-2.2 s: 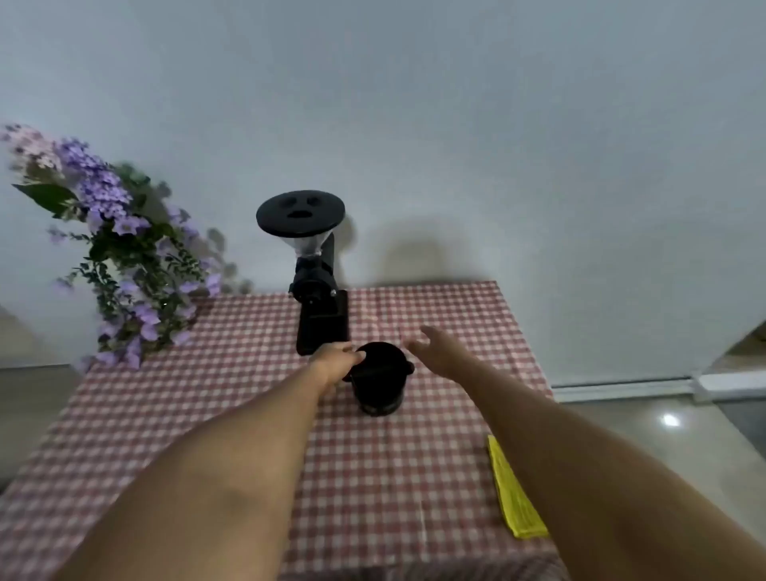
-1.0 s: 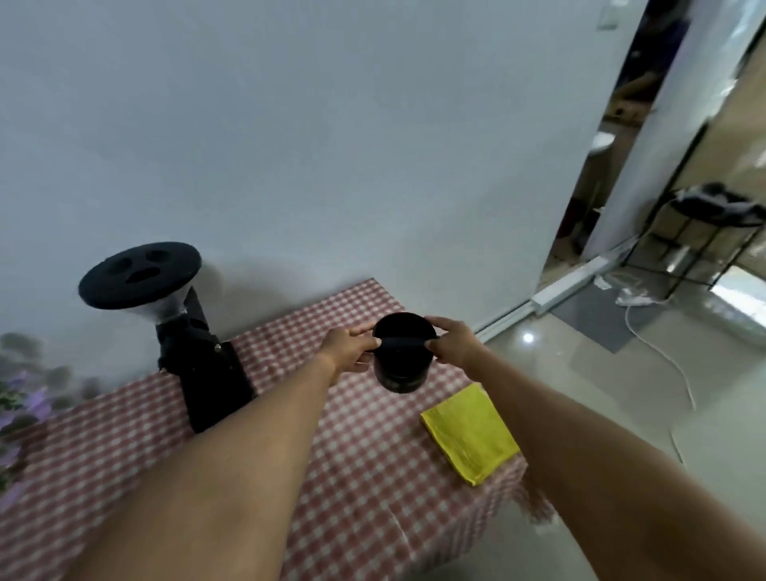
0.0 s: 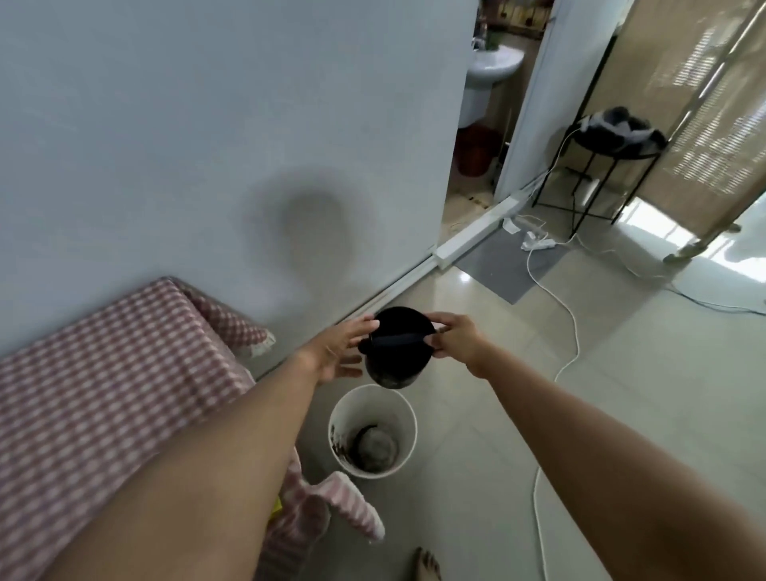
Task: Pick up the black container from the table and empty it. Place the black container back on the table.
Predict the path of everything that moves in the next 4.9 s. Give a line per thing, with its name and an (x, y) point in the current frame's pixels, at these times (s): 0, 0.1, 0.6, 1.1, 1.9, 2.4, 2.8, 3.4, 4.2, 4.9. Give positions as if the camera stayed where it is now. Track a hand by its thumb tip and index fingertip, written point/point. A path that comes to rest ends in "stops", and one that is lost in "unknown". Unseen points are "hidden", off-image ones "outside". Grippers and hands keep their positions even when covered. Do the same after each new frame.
black container with crossbar: (397, 346) (402, 341) (392, 356) (385, 395) (373, 404) (367, 407) (368, 406) (385, 386) (274, 361) (42, 522)
left hand: (381, 325)/(379, 319) (386, 326)/(383, 322) (384, 345)/(380, 347) (380, 394)/(374, 385) (381, 416)/(366, 393) (375, 433)/(372, 400) (375, 431)/(372, 399) (376, 382)/(374, 385) (240, 348)/(257, 362) outside/(15, 500)
right hand: (431, 342)/(419, 321) (434, 339)/(423, 319) (416, 355)/(409, 340) (405, 391)/(397, 381) (410, 413)/(402, 395) (413, 417)/(404, 394) (413, 416)/(404, 396) (398, 378)/(399, 365) (296, 339)/(294, 329) (80, 491)/(87, 471)

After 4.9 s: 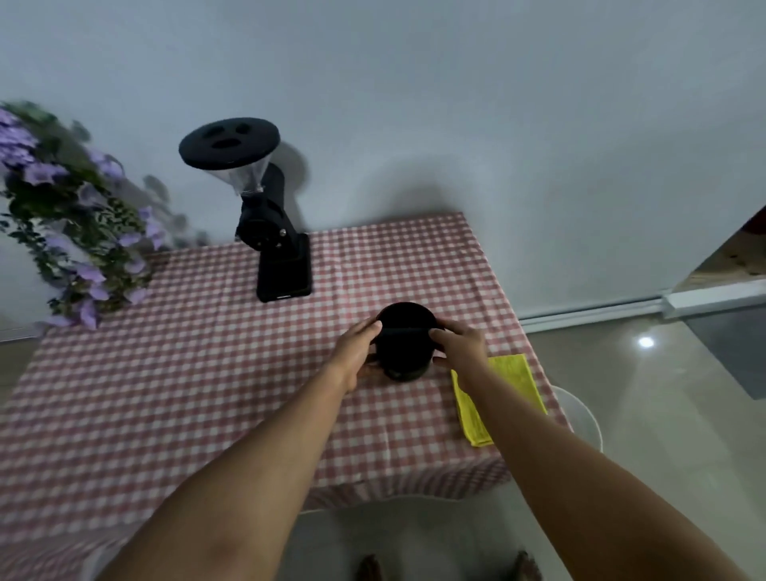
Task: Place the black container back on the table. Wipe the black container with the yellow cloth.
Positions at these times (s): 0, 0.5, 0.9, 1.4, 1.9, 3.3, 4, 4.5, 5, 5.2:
black container with crossbar: (405, 340) (400, 342) (401, 342) (401, 344) (420, 354) (403, 360) (399, 344) (396, 349) (394, 353) (386, 349)
yellow cloth: (498, 398) (498, 398) (498, 398) (483, 397) (453, 341) (432, 335) (431, 333) (426, 338) (429, 347) (414, 339)
left hand: (383, 322)/(386, 318) (373, 325)/(369, 313) (435, 328)/(423, 310) (436, 340)/(420, 331) (424, 330)/(419, 328) (396, 376)/(406, 350) (394, 347)/(393, 338) (392, 359)/(398, 342) (382, 339)/(380, 334) (379, 347)/(382, 342)
right hand: (431, 334)/(431, 324) (430, 330)/(435, 323) (490, 363)/(510, 352) (514, 382)/(521, 384) (450, 336)/(443, 349) (428, 339)/(423, 333) (424, 340)/(426, 326) (412, 341)/(412, 328) (419, 352)/(424, 335) (393, 356)/(396, 327)

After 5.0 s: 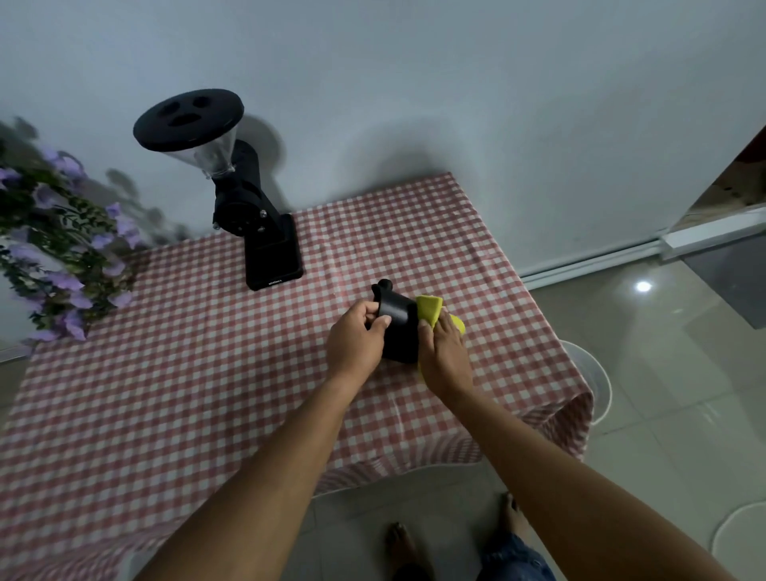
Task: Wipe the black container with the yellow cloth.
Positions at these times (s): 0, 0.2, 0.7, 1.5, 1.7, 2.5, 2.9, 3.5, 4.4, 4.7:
black container with crossbar: (397, 325) (389, 322) (399, 327) (389, 336) (386, 330) (381, 326) (388, 329) (389, 329) (382, 339) (382, 348)
yellow cloth: (433, 314) (417, 308) (428, 306) (423, 325) (422, 310) (413, 303) (423, 311) (424, 324) (416, 325) (424, 338)
left hand: (383, 312)/(381, 306) (382, 320)/(384, 314) (385, 333)/(389, 324) (377, 325)/(374, 324) (382, 332)/(381, 327) (371, 340)/(373, 338) (388, 317)/(379, 311) (382, 342)/(376, 317) (381, 332)/(373, 313) (362, 339)/(363, 318)
right hand: (424, 320)/(427, 302) (397, 328)/(397, 298) (419, 312)/(416, 304) (413, 336)/(413, 314) (404, 322)/(405, 298) (400, 314)/(398, 296) (409, 311)/(412, 299) (421, 309)/(412, 314) (406, 323)/(398, 316) (417, 336)/(415, 321)

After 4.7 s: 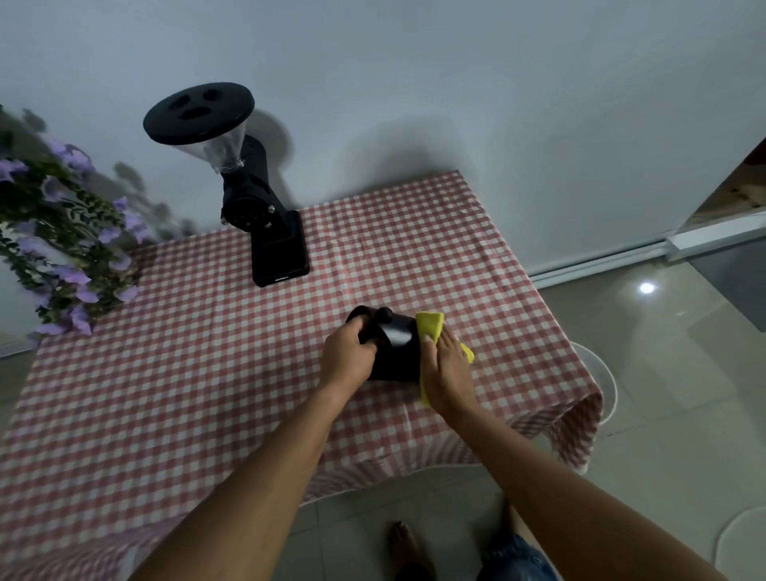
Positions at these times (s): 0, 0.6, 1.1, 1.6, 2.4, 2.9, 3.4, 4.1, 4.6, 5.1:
black container with crossbar: (390, 346) (386, 340) (378, 338) (386, 340) (387, 339) (393, 343) (392, 336) (391, 317) (397, 326) (387, 306)
yellow cloth: (433, 337) (414, 312) (395, 303) (405, 306) (421, 321) (423, 333) (414, 350) (410, 340) (397, 288) (445, 279)
left hand: (371, 337)/(371, 316) (375, 336)/(387, 326) (380, 332)/(384, 337) (386, 333)/(393, 334) (381, 324)/(384, 313) (394, 320)/(392, 318) (395, 317)/(384, 313) (387, 312)/(375, 320) (403, 311)/(381, 290) (376, 297)/(368, 297)
right hand: (427, 335)/(424, 319) (407, 318)/(398, 308) (389, 307)/(379, 304) (404, 304)/(390, 319) (413, 311)/(393, 314) (410, 313)/(396, 299) (429, 316)/(424, 316) (424, 320)/(421, 328) (411, 303)/(403, 269) (458, 274)/(443, 276)

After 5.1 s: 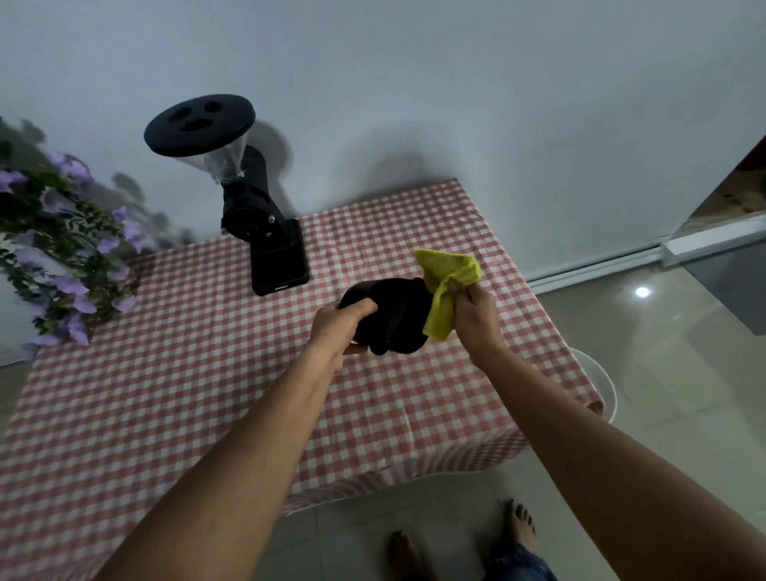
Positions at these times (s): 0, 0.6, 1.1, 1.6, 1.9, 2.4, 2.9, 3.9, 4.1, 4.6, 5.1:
black container with crossbar: (388, 315) (381, 303) (394, 337) (379, 325) (389, 329) (383, 326) (381, 326) (385, 328) (387, 328) (395, 331) (409, 335)
yellow cloth: (445, 287) (412, 326) (421, 319) (449, 303) (412, 345) (402, 336) (398, 295) (418, 341) (439, 314) (434, 317) (451, 316)
left hand: (377, 307)/(369, 306) (372, 303)/(363, 298) (405, 299)/(394, 312) (367, 295)/(362, 313) (390, 293)/(382, 306) (383, 296)/(380, 310) (381, 290)/(381, 313) (387, 300)/(376, 311) (385, 306)/(377, 313) (395, 308)/(388, 321) (396, 312)/(392, 324)
right hand: (458, 283)/(443, 285) (419, 308)/(415, 320) (423, 302)/(423, 310) (466, 293)/(455, 281) (415, 319)/(412, 300) (407, 321)/(401, 300) (403, 297)/(402, 281) (426, 325)/(420, 323) (448, 305)/(438, 306) (443, 306)/(440, 301) (460, 320)/(446, 310)

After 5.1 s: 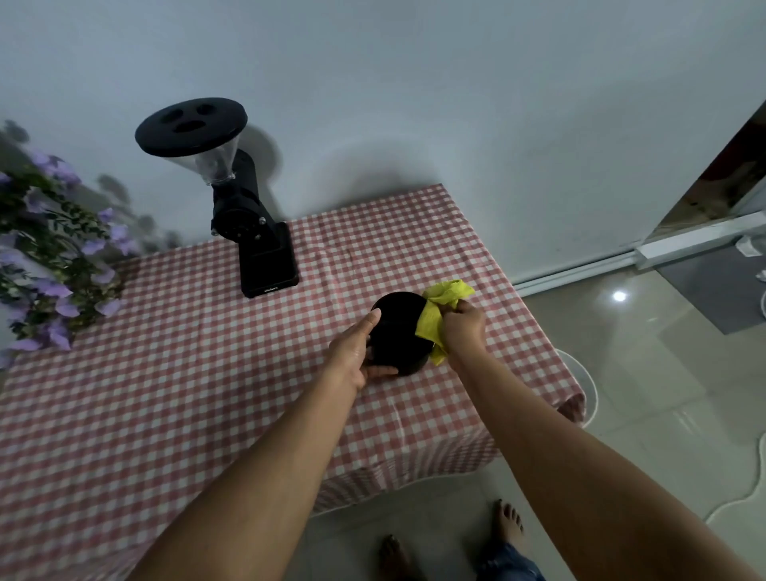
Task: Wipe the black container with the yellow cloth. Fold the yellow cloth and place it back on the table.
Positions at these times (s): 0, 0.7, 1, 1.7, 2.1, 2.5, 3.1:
black container with crossbar: (399, 333) (372, 318) stops
yellow cloth: (439, 314) (453, 308) (478, 294) (510, 307) (508, 364) (511, 354) (506, 356)
left hand: (386, 310)/(382, 322) (345, 304)/(318, 295) (465, 290)/(448, 247) (477, 283)/(480, 280) (466, 340)/(463, 336) (486, 343)/(480, 319) (498, 357)/(471, 320)
right hand: (448, 318)/(434, 308) (463, 282)/(452, 291) (483, 279)/(474, 280) (543, 283)/(538, 288) (524, 327)/(523, 332) (517, 326)/(509, 302) (524, 337)/(506, 309)

